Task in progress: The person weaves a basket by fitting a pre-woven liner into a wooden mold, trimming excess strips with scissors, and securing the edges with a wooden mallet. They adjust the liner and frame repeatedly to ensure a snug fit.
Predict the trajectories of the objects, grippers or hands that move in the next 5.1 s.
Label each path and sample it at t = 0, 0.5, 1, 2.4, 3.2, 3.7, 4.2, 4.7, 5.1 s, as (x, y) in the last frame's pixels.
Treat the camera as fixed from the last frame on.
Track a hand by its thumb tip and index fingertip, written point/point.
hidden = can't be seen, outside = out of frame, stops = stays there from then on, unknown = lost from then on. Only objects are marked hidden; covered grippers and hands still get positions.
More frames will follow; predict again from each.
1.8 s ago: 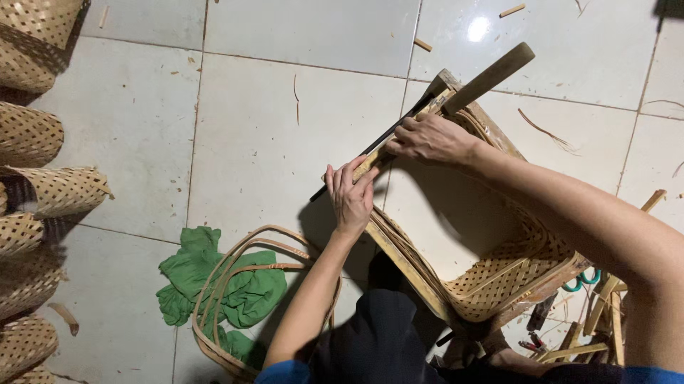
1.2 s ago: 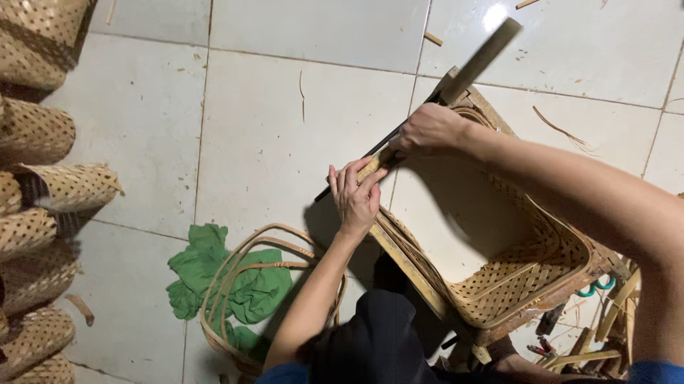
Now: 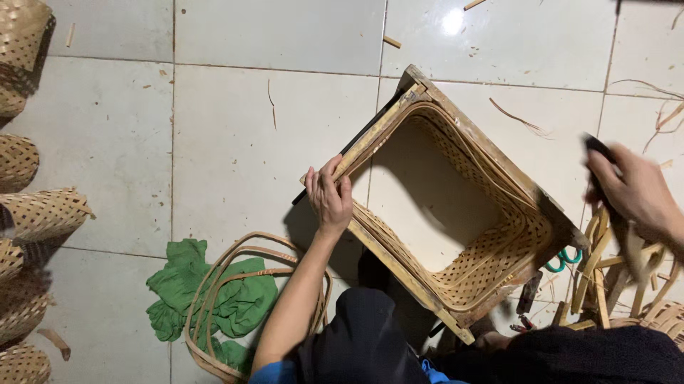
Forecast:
wooden mold with woven basket liner: (438, 205) (443, 200) (434, 190) (457, 191) (455, 191) (444, 187) (428, 186) (376, 143) (354, 126)
wooden-handled metal tool: (618, 203) (526, 287) (528, 305) stops
left hand: (344, 176)/(336, 157) (324, 165)/(326, 154) (327, 164)/(321, 135) (365, 166)/(357, 165) (357, 239)/(352, 237) (346, 234)/(344, 234) (412, 263)/(443, 239) (331, 198)/(359, 189) (374, 245)/(385, 209)
right hand: (589, 163)/(587, 170) (517, 273)/(523, 273) (514, 240)/(493, 233) (345, 213)/(356, 208) (440, 256)/(431, 247) (435, 250)/(425, 245) (516, 256)/(521, 263) (437, 255)/(436, 236) (533, 267)/(541, 260)

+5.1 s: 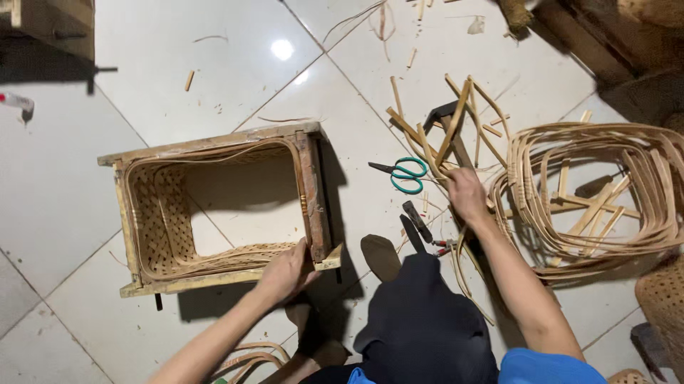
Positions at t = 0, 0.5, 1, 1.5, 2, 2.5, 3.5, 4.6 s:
wooden mold with woven basket liner: (222, 208) (280, 237) (289, 246) (277, 252) stops
bent bamboo stick: (430, 155) (422, 139) (369, 194) (274, 316) (183, 236) (191, 232) (261, 213) (276, 212)
left hand: (314, 275)/(300, 240) (367, 293)/(345, 275) (398, 218)/(380, 192) (366, 199)/(376, 191) (374, 191)/(380, 195) (365, 192)/(365, 189) (344, 177)/(332, 177) (300, 219)/(314, 220)
right hand: (444, 177)/(444, 167) (422, 149)/(422, 145) (409, 162)/(405, 152) (221, 174)/(234, 162) (235, 175)/(250, 163) (254, 185)/(246, 177) (324, 141)/(314, 122) (410, 111)/(410, 98)

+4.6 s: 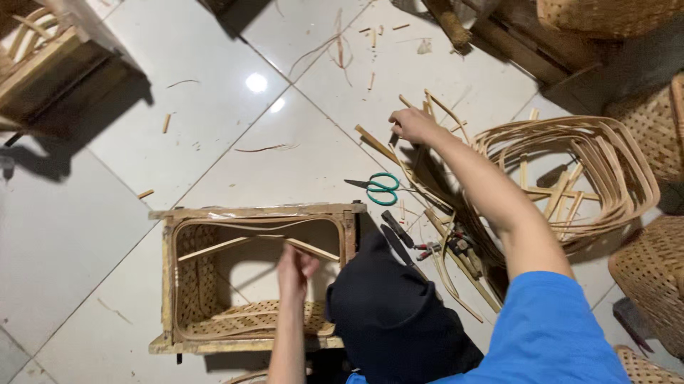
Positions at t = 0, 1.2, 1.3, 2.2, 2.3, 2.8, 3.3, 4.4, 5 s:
wooden mold with woven basket liner: (256, 277) (256, 277) (256, 277) (256, 277) (256, 277) (256, 277) (271, 243) (242, 218) (272, 240)
bent bamboo stick: (256, 238) (139, 339) stops
bent bamboo stick: (398, 149) (166, 285) (170, 281) (177, 280) (179, 287) (183, 295) (184, 246) stops
bent bamboo stick: hidden (404, 129) (404, 129) (404, 129) (404, 129) (404, 129) (404, 129) (418, 124) (434, 112)
left hand: (288, 244)/(302, 244) (349, 241)/(345, 234) (349, 239)/(347, 233) (348, 233)/(345, 233) (347, 236)/(340, 229) (346, 230)/(345, 230) (280, 253)/(265, 240) (301, 269)/(282, 244) (346, 293)/(322, 264)
right hand: (380, 128)/(379, 116) (223, 234)/(232, 223) (227, 232)/(235, 221) (241, 226)/(235, 222) (247, 231)/(240, 228) (252, 238)/(245, 231) (365, 302)/(354, 283) (419, 152)/(417, 133) (426, 120)/(435, 116)

